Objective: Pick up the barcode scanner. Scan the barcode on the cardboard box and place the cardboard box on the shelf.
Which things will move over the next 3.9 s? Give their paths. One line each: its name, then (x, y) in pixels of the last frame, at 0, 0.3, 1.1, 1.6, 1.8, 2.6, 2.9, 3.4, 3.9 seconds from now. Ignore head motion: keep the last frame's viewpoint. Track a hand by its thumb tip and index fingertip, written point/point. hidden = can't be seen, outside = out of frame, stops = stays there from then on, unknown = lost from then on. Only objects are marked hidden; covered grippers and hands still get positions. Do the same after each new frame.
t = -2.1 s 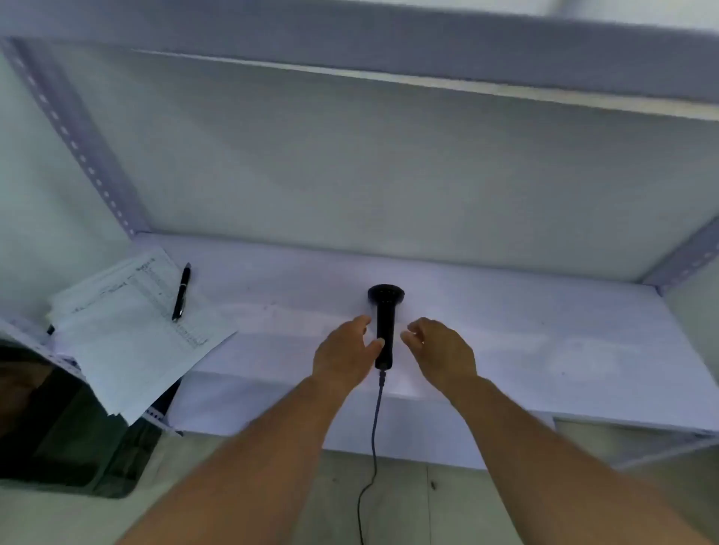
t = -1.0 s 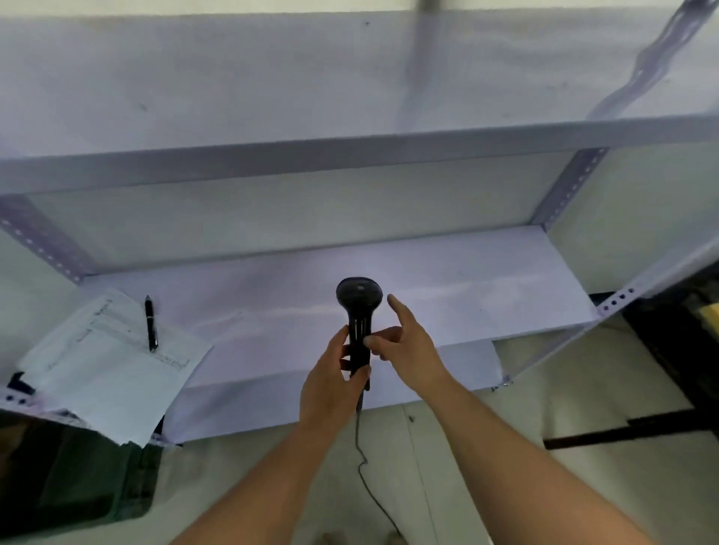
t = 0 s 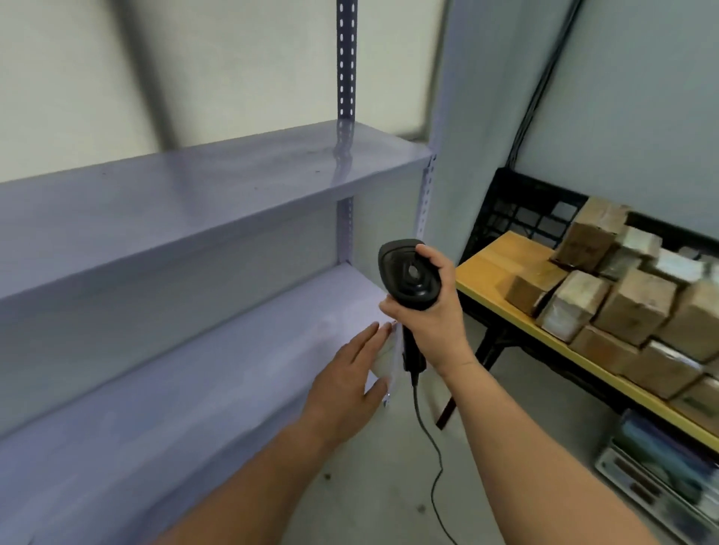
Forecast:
black corded barcode scanner: (411, 292) (550, 268) (713, 253) (700, 227) (703, 227) outside (706, 235) (706, 240) (700, 259)
brown cardboard box with teal mark: (592, 233) (592, 233) (592, 233) (592, 233) (592, 233) (577, 219) (572, 211) (562, 203) (553, 208)
left hand: (389, 371)/(383, 321) (473, 327)/(474, 277) (618, 263)/(612, 227) (638, 222)/(614, 197) (636, 229)/(603, 210) (607, 229)/(574, 209) (575, 236)/(566, 202) (561, 239)/(544, 187) (559, 250)/(529, 191)
right hand: (379, 306)/(412, 251) (512, 276)/(554, 225) (675, 258)/outside (663, 234)/(710, 209) (666, 232)/(715, 210) (684, 243)/outside (666, 244)/(715, 208) (671, 250)/(702, 211) (663, 272)/(693, 225)

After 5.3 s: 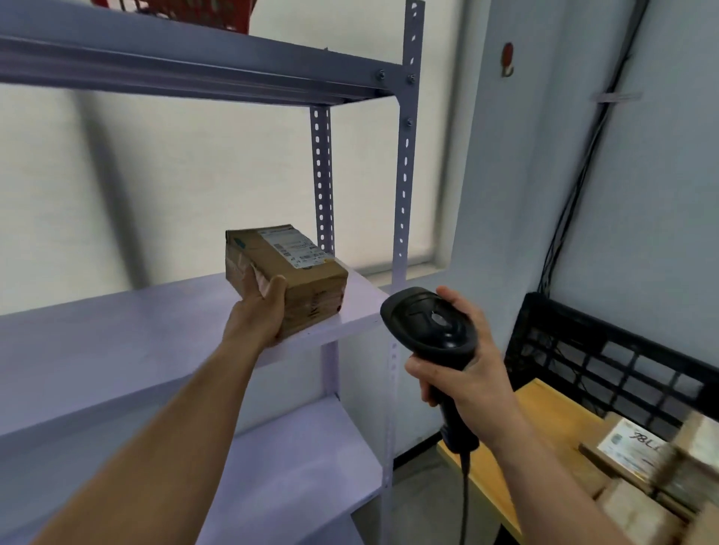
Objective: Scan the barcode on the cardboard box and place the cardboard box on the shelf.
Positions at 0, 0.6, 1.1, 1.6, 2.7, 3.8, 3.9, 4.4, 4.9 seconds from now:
black corded barcode scanner: (435, 345) (396, 302) (401, 296) (479, 365) outside outside outside outside outside
brown cardboard box with teal mark: (286, 275) (300, 259) (305, 248) stops
small cardboard box with whitish tape: (693, 458) (693, 458) (693, 458) (693, 458) (693, 458) (680, 440) (678, 433) (690, 450) (684, 473)
left hand: (276, 278)/(249, 259) (311, 270)/(288, 240) (314, 259)/(294, 231) (357, 273)/(338, 249) outside (708, 460)/(664, 407) (693, 453)/(664, 404) (687, 508)/(649, 405) (680, 538)/(642, 422)
right hand: (407, 368)/(433, 295) (376, 317)/(395, 260) (381, 310)/(406, 257) (447, 381)/(482, 317) outside outside outside outside outside

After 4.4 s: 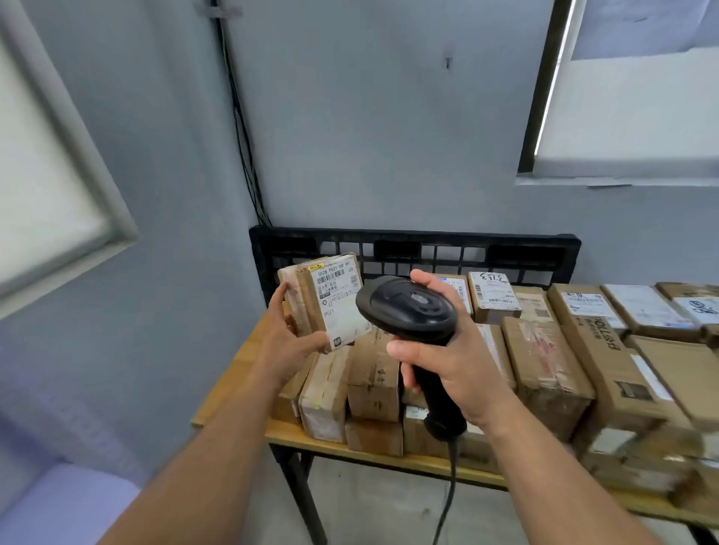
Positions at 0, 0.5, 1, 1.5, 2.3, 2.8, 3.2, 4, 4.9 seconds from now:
black corded barcode scanner: (415, 328) (414, 365) (306, 359) outside outside outside outside outside (341, 348)
small cardboard box with whitish tape: (326, 302) (309, 322) (209, 304) outside outside outside outside outside outside
left hand: (328, 345)/(291, 286) (314, 374)/(270, 306) (204, 366)/(132, 293) outside outside outside outside outside (278, 377)/(255, 350)
right hand: (389, 355)/(406, 278) (385, 398)/(395, 309) (268, 400)/(294, 285) outside outside outside outside outside (317, 375)/(333, 298)

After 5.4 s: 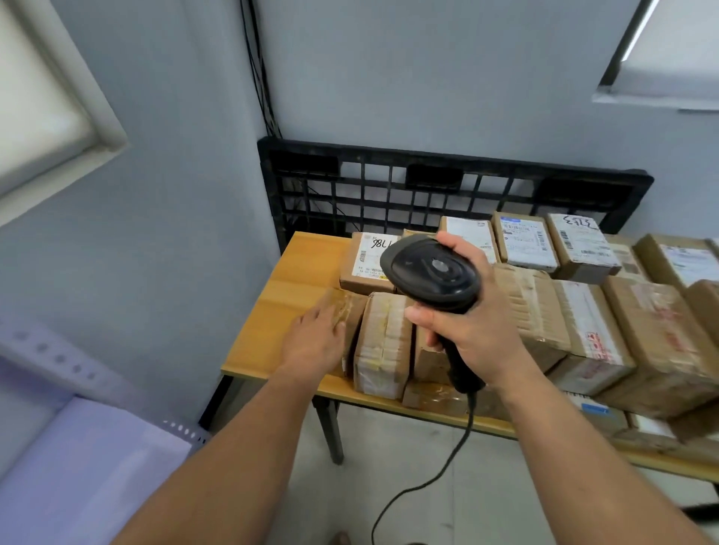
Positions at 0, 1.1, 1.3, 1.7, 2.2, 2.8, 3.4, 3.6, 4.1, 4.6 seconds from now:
black corded barcode scanner: (437, 291) (381, 305) (389, 313) (428, 332) (504, 357) (550, 414) (477, 429) (409, 425) (185, 433) outside
yellow-taped box with handwritten label: (343, 320) (282, 268) (277, 236) (287, 216) (315, 219) (309, 267) (224, 278) (149, 287) outside hidden
left hand: (342, 318)/(334, 306) (284, 296)/(239, 247) (278, 269)/(229, 214) (284, 253)/(231, 191) (316, 258)/(249, 191) (313, 307)/(227, 241) (230, 320)/(127, 244) (159, 332)/(44, 254) outside unknown
right hand: (410, 315)/(432, 241) (354, 335)/(376, 246) (354, 346)/(380, 252) (393, 369)/(414, 264) (465, 400)/(489, 286) (533, 482)/(516, 321) (434, 505)/(445, 331) (367, 475)/(381, 349) (155, 488)/(105, 342) outside

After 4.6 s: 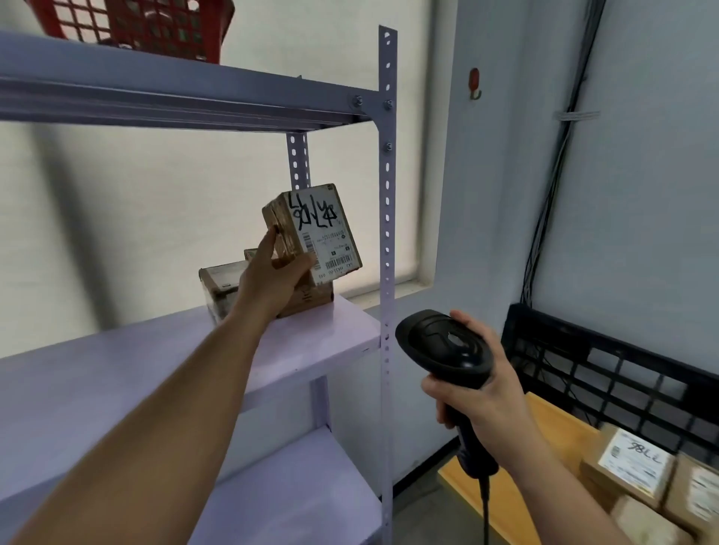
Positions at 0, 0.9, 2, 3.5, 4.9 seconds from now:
black corded barcode scanner: (449, 366) (414, 336) (531, 434) outside outside
yellow-taped box with handwritten label: (313, 236) (295, 238) stops
white-taped box with purple-logo label: (648, 524) (648, 524) (648, 524) outside (609, 453)
left hand: (313, 253)/(287, 222) (316, 240)/(286, 216) (382, 346)/(363, 321) (617, 540)/(583, 509) (610, 494)/(557, 403)
right hand: (425, 390)/(447, 317) (394, 355)/(413, 297) (497, 458)/(527, 380) outside outside

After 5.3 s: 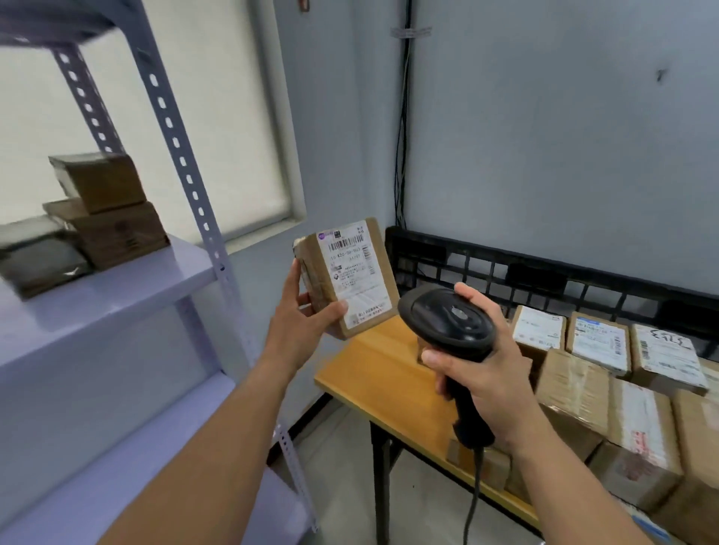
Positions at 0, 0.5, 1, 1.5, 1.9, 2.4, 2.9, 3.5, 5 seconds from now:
black corded barcode scanner: (453, 340) (292, 301) (189, 285) (165, 277) (160, 277) (208, 293) (332, 347) (556, 391) (516, 363)
white-taped box with purple-logo label: (347, 278) (105, 201) outside outside (5, 196) outside outside hidden hidden
cardboard box with black printed characters: (483, 389) (483, 389) (483, 389) (483, 389) (483, 389) (483, 389) (483, 389) (483, 389) (445, 327)
left hand: (344, 302)/(298, 256) (120, 235)/(61, 196) outside (4, 176)/outside (18, 205)/outside (37, 203)/outside (273, 317)/(259, 290) (481, 371)/(466, 337) (436, 356)/(409, 297)
right hand: (424, 362)/(451, 288) (272, 331)/(283, 254) (175, 311)/(175, 244) (152, 300)/(152, 239) (149, 303)/(146, 240) (194, 318)/(197, 253) (307, 378)/(327, 302) (521, 410)/(555, 338) (480, 380)/(517, 316)

